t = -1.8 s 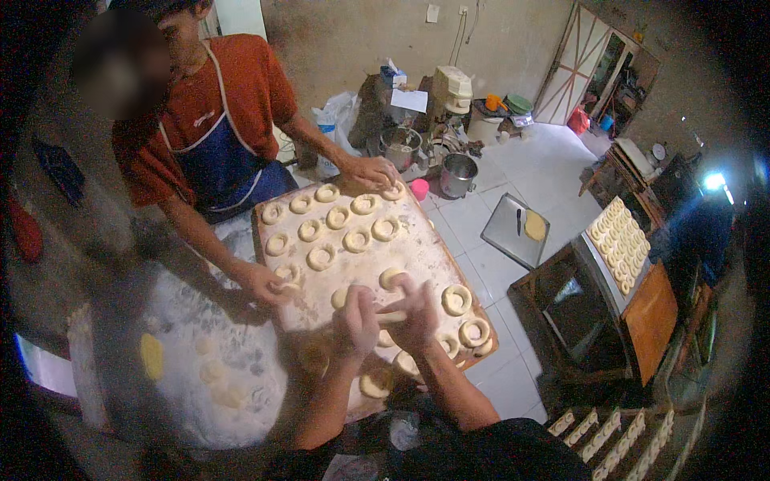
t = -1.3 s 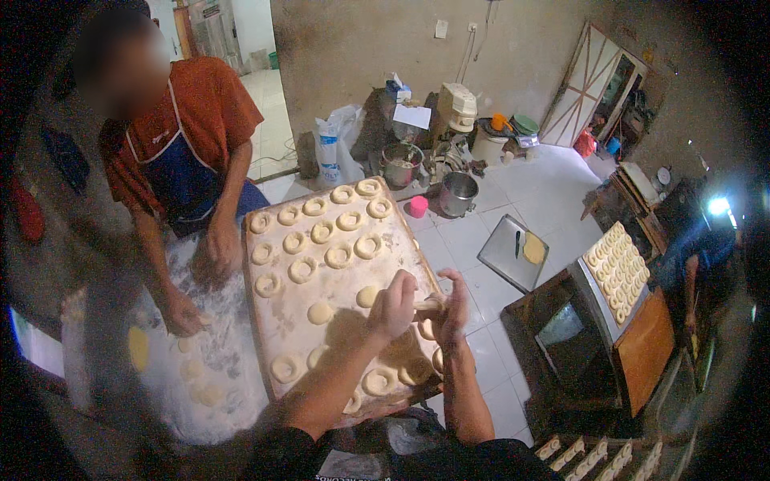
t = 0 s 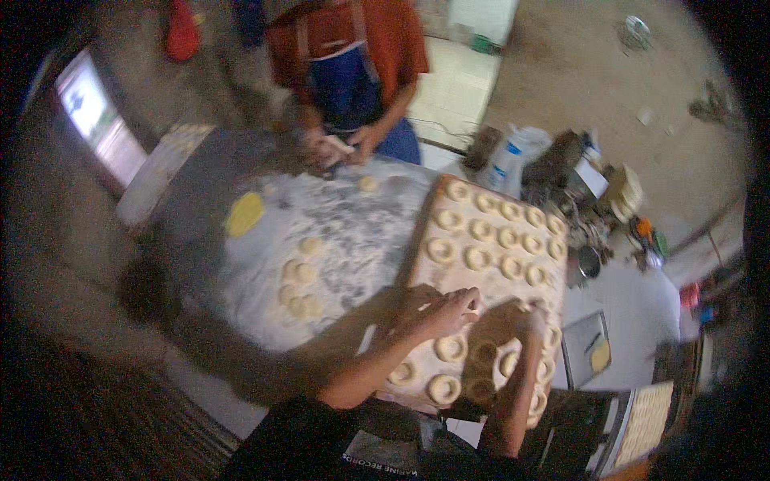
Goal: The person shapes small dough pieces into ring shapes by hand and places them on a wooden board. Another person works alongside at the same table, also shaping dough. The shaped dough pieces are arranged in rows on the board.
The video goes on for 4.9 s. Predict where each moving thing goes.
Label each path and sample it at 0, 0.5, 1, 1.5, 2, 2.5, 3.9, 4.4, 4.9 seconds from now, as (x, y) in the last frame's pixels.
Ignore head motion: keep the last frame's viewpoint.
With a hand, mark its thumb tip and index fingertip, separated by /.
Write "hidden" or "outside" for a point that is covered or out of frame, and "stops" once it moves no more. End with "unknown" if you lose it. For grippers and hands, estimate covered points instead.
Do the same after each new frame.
small dough ball: (527, 308) (355, 292) hidden hidden hidden hidden hidden hidden hidden
small dough ball: (473, 303) (329, 262) hidden hidden hidden hidden hidden hidden hidden
dough piece shaped into a ring: hidden hidden hidden (338, 280) (372, 285) (465, 331) (520, 316) (518, 324) (518, 324)
left hand: (470, 315)/(466, 300) (335, 270)/(334, 258) (338, 299)/(343, 294) (355, 284)/(352, 280) (383, 288)/(382, 286) (454, 314)/(455, 310) (509, 317)/(512, 288) (414, 319)/(412, 296) (314, 328)/(304, 315)
right hand: (516, 309)/(521, 308) (365, 298)/(369, 289) (351, 303)/(353, 287) (341, 286)/(346, 271) (386, 286)/(389, 271) (496, 326)/(485, 309) (527, 320)/(552, 297) (433, 317)/(432, 306) (313, 312)/(313, 293)

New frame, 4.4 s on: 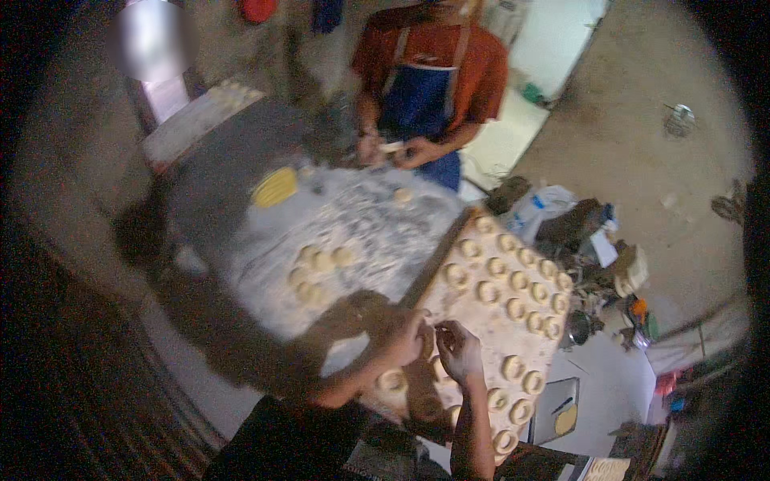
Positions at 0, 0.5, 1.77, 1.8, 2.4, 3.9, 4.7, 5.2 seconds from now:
dough piece shaped into a ring: hidden hidden (328, 296) (334, 296) (414, 338) (493, 355) stops
dough piece shaped into a ring: hidden hidden hidden hidden hidden hidden (308, 276) (325, 260)
left hand: (419, 335)/(425, 313) (317, 316)/(312, 301) (326, 296)/(337, 288) (331, 302)/(338, 292) (416, 316)/(414, 316) (414, 331)/(419, 304) (306, 283)/(301, 269) (310, 268)/(319, 266)
right hand: (441, 339)/(442, 328) (324, 300)/(330, 282) (330, 291)/(344, 270) (334, 293)/(348, 273) (432, 326)/(433, 303) (428, 328)/(440, 317) (301, 273)/(314, 248) (318, 264)/(328, 250)

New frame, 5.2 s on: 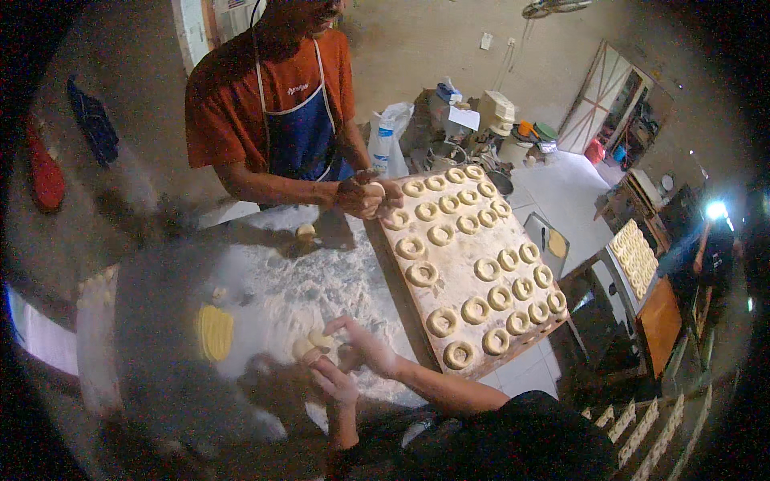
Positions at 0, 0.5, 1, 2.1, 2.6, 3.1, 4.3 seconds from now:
dough piece shaped into a ring: (322, 346) (396, 329) (483, 277) (474, 242) (479, 240) (474, 245) (474, 245)
left hand: (320, 363)/(321, 354) (376, 322)/(382, 320) (464, 274)/(464, 272) (465, 258)/(445, 228) (464, 240)/(460, 236) (453, 218)/(444, 202) (468, 284)/(473, 273)
right hand: (330, 355)/(318, 338) (402, 325)/(393, 306) (478, 276)/(464, 264) (472, 239)/(473, 220) (480, 247)/(471, 233) (460, 214)/(461, 196) (493, 286)/(479, 273)

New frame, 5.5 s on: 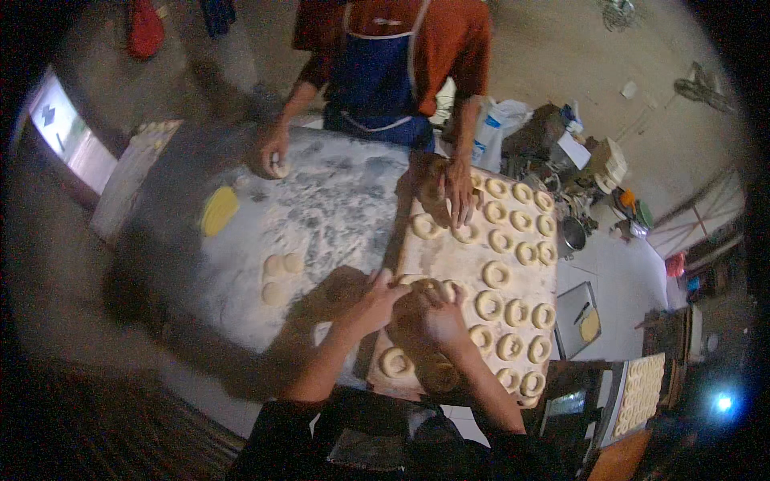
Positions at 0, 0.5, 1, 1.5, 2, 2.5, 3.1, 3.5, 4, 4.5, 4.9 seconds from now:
dough piece shaped into a ring: hidden (306, 287) (292, 281) (291, 283) (397, 290) (550, 299) (563, 275) (545, 287) stops
left hand: (391, 303)/(409, 290) (300, 310)/(303, 296) (289, 289)/(287, 284) (292, 282)/(288, 263) (391, 290)/(391, 279) (542, 276)/(537, 278) (562, 262)/(557, 258) (537, 288)/(539, 253) (528, 255)/(521, 228) (518, 236)/(518, 220) (359, 295)/(351, 281)
right hand: (422, 316)/(418, 291) (322, 282)/(320, 268) (291, 291)/(299, 271) (296, 295)/(297, 272) (438, 281)/(416, 262) (550, 281)/(549, 269) (576, 266)/(567, 256) (537, 286)/(562, 266) (541, 277)/(561, 255) (531, 239)/(538, 220) (389, 281)/(386, 263)

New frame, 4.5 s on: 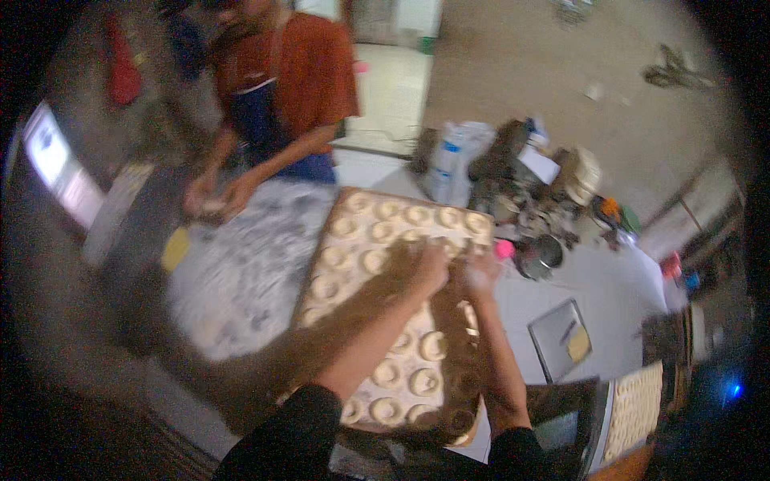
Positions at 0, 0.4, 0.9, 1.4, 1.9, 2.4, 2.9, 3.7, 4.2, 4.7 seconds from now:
dough piece shaped into a ring: hidden hidden (213, 322) (201, 323) (213, 327) (231, 327) (372, 331) (439, 302) (435, 308) hidden
left hand: (439, 263)/(440, 245) (276, 327)/(268, 314) (209, 336)/(205, 328) (190, 331)/(185, 317) (206, 331)/(197, 321) (213, 324)/(221, 321) (361, 319)/(366, 319) (431, 310)/(427, 272) (273, 362)/(265, 362) (279, 353)/(282, 352)
right hand: (463, 264)/(470, 243) (302, 314)/(303, 297) (203, 327)/(205, 316) (191, 318)/(187, 295) (187, 317)/(197, 301) (205, 325)/(214, 306) (372, 326)/(374, 310) (454, 304)/(471, 276) (503, 402)/(495, 402) (510, 394)/(482, 406)

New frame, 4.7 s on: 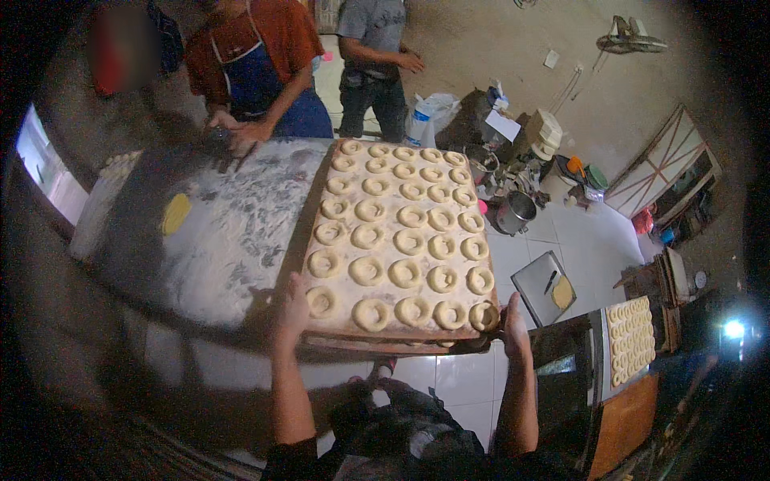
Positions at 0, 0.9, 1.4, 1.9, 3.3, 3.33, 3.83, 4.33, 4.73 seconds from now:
wooden board of dough rings: (399, 238) (407, 245) (399, 258) (412, 330) (390, 373) (392, 372) (391, 366) (400, 310) (405, 301)
left hand: (296, 276)/(294, 284) (301, 261)/(315, 264) (312, 201)/(315, 198) (376, 226)/(381, 225) (460, 281)/(457, 297) (455, 276)/(454, 293) (467, 293)/(469, 308) (464, 306)/(473, 310) (472, 303)/(472, 309)
right hand: (513, 293)/(489, 314) (518, 328)/(489, 309) (362, 401)/(365, 375) (287, 383)/(299, 371) (310, 278)/(314, 290) (311, 275)/(316, 287) (346, 274)/(348, 293) (348, 263)/(353, 281) (352, 281)/(356, 290)

